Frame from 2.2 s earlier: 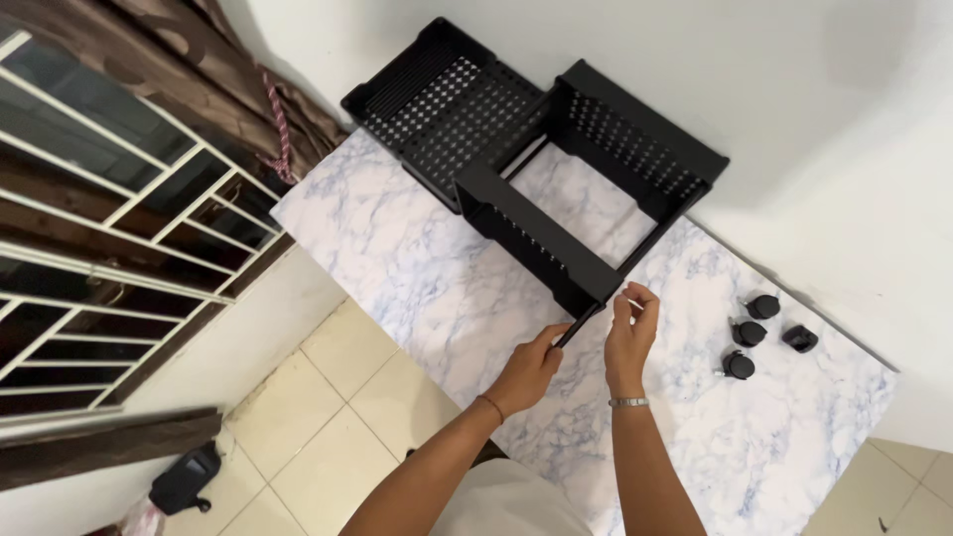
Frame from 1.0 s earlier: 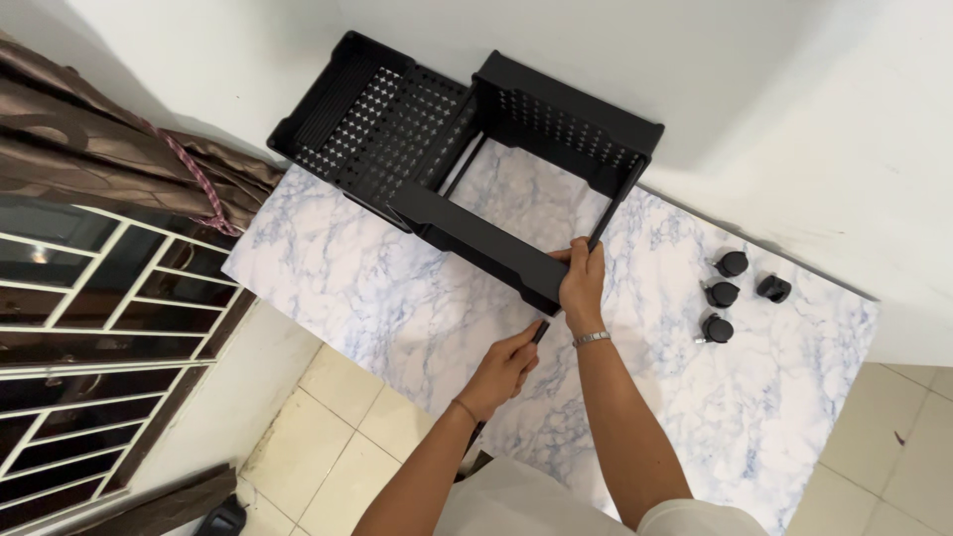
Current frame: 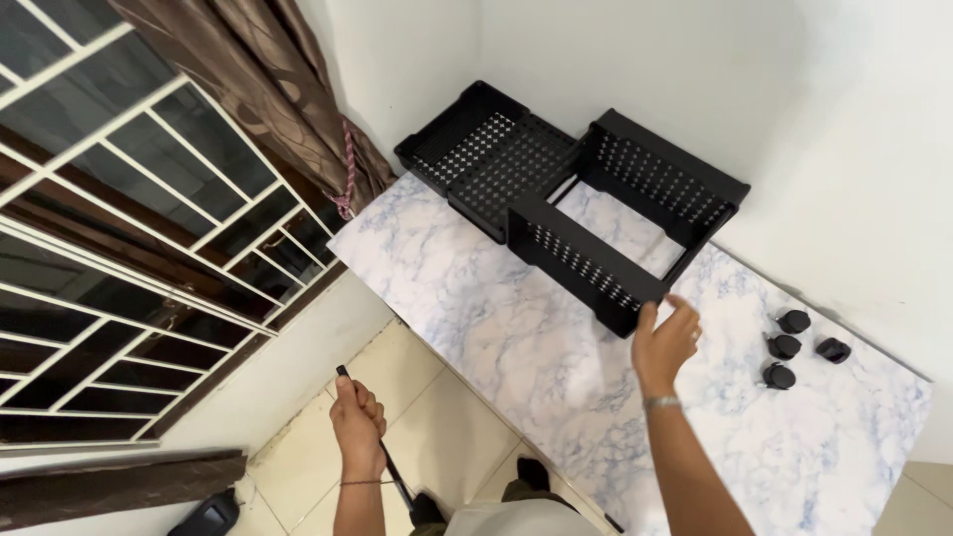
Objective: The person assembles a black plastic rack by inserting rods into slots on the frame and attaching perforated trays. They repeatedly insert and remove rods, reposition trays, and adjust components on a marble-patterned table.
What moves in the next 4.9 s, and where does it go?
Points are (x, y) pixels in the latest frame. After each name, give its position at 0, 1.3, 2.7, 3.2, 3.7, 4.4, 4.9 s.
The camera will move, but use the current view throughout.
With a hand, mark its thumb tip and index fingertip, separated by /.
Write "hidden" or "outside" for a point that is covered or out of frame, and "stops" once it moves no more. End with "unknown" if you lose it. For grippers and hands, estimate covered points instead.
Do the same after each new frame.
black rod: (378, 442) (363, 441) (430, 290) (426, 235) (444, 125) (467, 135) (464, 134)
left hand: (339, 375)/(359, 406) (296, 480)/(317, 471) (415, 307)/(414, 288) (418, 265)/(416, 255) (432, 155)/(432, 141) (461, 150)/(465, 147) (460, 153)/(460, 145)
right hand: (649, 308)/(670, 300) (369, 438)/(368, 429) (427, 286)/(435, 289) (439, 251)/(440, 262) (443, 244)/(444, 241) (443, 247)/(446, 243) (448, 251)/(451, 247)

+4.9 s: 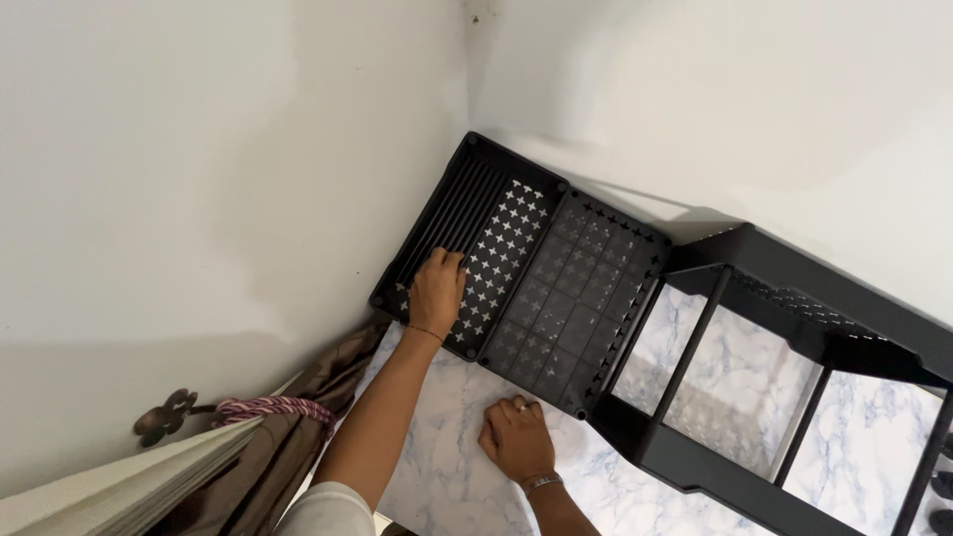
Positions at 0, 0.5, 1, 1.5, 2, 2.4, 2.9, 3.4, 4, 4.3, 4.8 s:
black two-tier plastic rack: (777, 387) (777, 387) (777, 387) (777, 387) (777, 387) (777, 387) (749, 323) (833, 523) outside outside outside
left hand: (463, 270)/(458, 255) (461, 269)/(457, 256) (464, 265)/(457, 254) (413, 364)/(415, 358) (376, 493)/(378, 476) outside/(452, 518) outside outside outside outside outside
right hand: (488, 427)/(491, 421) (486, 426)/(490, 423) (486, 427)/(490, 424) (488, 420)/(489, 418) (508, 447)/(502, 440) (788, 497)/(789, 489) (857, 447)/(837, 433) outside outside outside outside

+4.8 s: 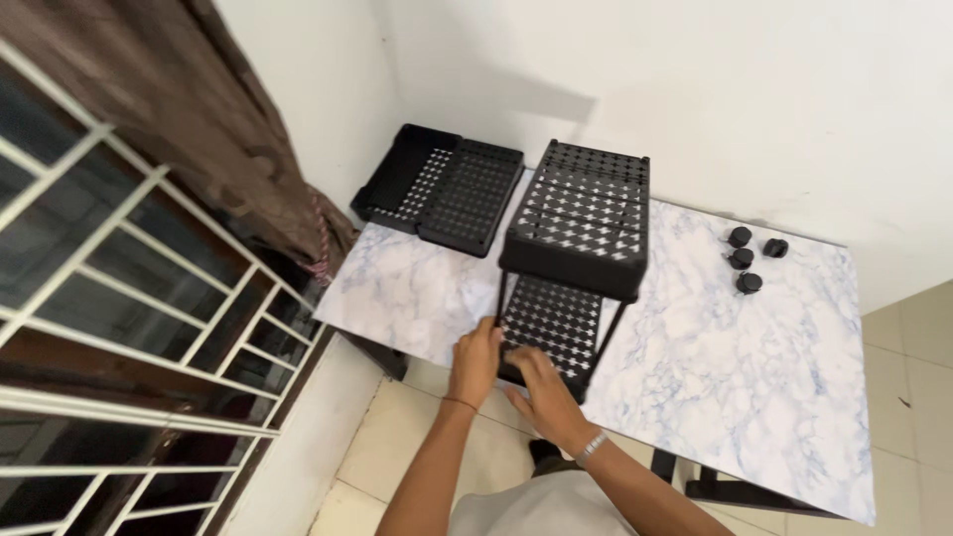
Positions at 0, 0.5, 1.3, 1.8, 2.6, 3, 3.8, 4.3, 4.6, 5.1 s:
black two-tier plastic rack: (570, 261) (550, 270) (556, 252) (539, 250) (585, 301) (557, 311) (564, 309) stops
left hand: (498, 328)/(495, 322) (466, 316)/(463, 314) (498, 348)/(505, 332) (552, 310)/(510, 262) (504, 325)/(487, 302) (456, 332)/(445, 313) (586, 404)/(580, 395) (566, 399)/(574, 401) (565, 395)/(577, 397) (596, 396)/(585, 385)
right hand: (508, 392)/(509, 362) (592, 368)/(587, 362) (531, 364)/(533, 363) (567, 364)/(570, 362) (586, 399)/(594, 401) (541, 390)/(552, 388) (608, 394)/(605, 398) (591, 403)/(579, 398) (596, 398)/(585, 384) (608, 396)/(598, 391)

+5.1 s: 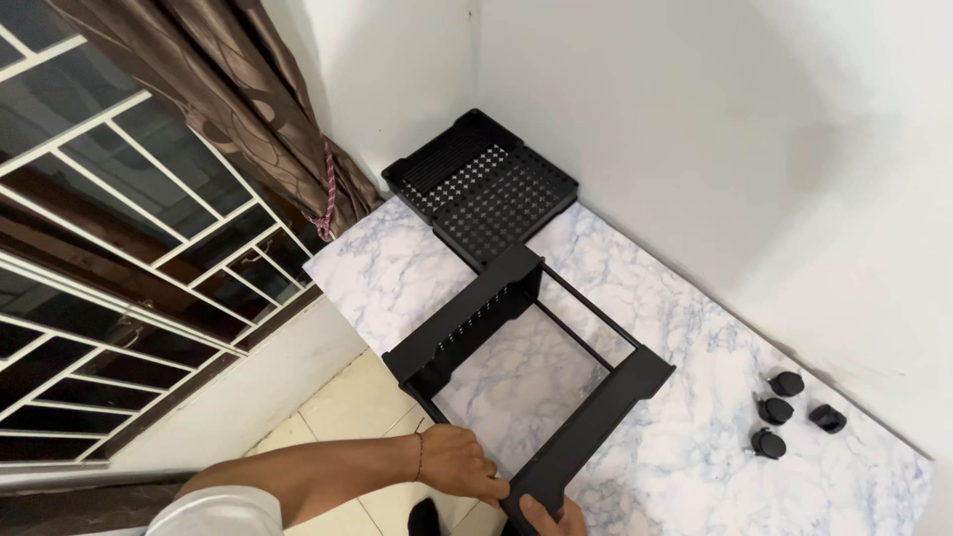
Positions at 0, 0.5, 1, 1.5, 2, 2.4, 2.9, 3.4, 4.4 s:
black two-tier plastic rack: (527, 384) (553, 387) (588, 387) (601, 406) (602, 438) (588, 430) (588, 396) (592, 381) (587, 370)
left hand: (490, 509)/(488, 489) (541, 505)/(524, 483) (506, 394)/(501, 407) (484, 391)/(506, 408) (507, 417)/(496, 379) (509, 404)/(490, 415) (491, 373)/(484, 392) (485, 365)/(479, 381) (483, 359)/(487, 368)
right hand: (526, 498)/(523, 484) (593, 489)/(589, 473) (726, 490)/(695, 456) (633, 435)/(618, 430) (583, 443)/(587, 442) (515, 461)/(524, 457) (483, 423)/(495, 425) (478, 409)/(493, 413) (475, 411)/(492, 420)

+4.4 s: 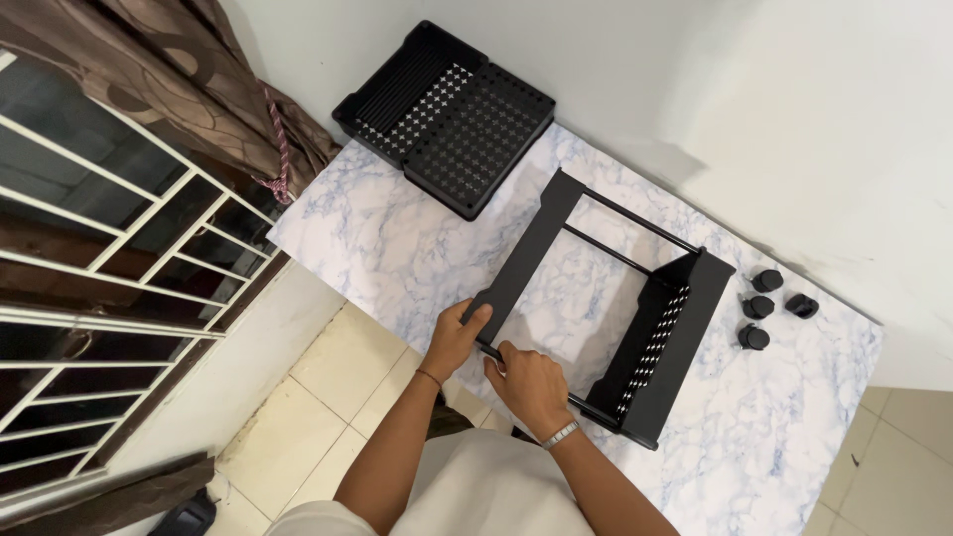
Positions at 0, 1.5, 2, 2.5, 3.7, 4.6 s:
black two-tier plastic rack: (596, 305) (585, 288) (579, 303) (557, 306) (538, 269) (567, 277)
left hand: (487, 307)/(490, 315) (471, 324)/(454, 296) (428, 320)/(434, 296) (452, 265)/(451, 276) (435, 262)/(434, 279) (462, 272)/(474, 266)
right hand: (487, 360)/(505, 367) (615, 371)/(689, 358) (673, 422)/(718, 421) (491, 327)/(504, 315) (457, 331)/(486, 336) (537, 207)/(546, 188)

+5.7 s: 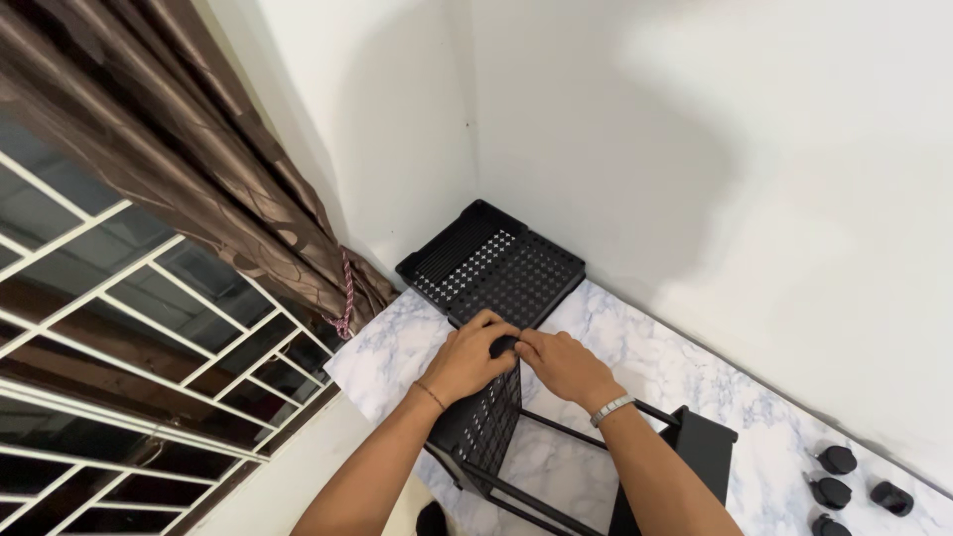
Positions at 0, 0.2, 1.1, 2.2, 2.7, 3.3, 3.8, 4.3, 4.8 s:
black two-tier plastic rack: (573, 447) (574, 446) (569, 447) (562, 444) (562, 440) (555, 424) (560, 444) (567, 460) (574, 465)
left hand: (510, 357)/(514, 334) (509, 356)/(515, 333) (508, 358)/(516, 333) (509, 367)/(517, 345) (510, 358)/(514, 347) (524, 354)/(530, 345) (532, 364)/(536, 354) (541, 366)/(539, 368) (534, 370)/(538, 365)
right hand: (520, 347)/(519, 343) (516, 347)/(514, 340) (516, 349)/(523, 348) (515, 369)/(520, 364) (700, 283)/(651, 296) (735, 306)/(680, 316) (726, 295)/(672, 311) (600, 348)/(591, 355) (587, 392)/(596, 403)

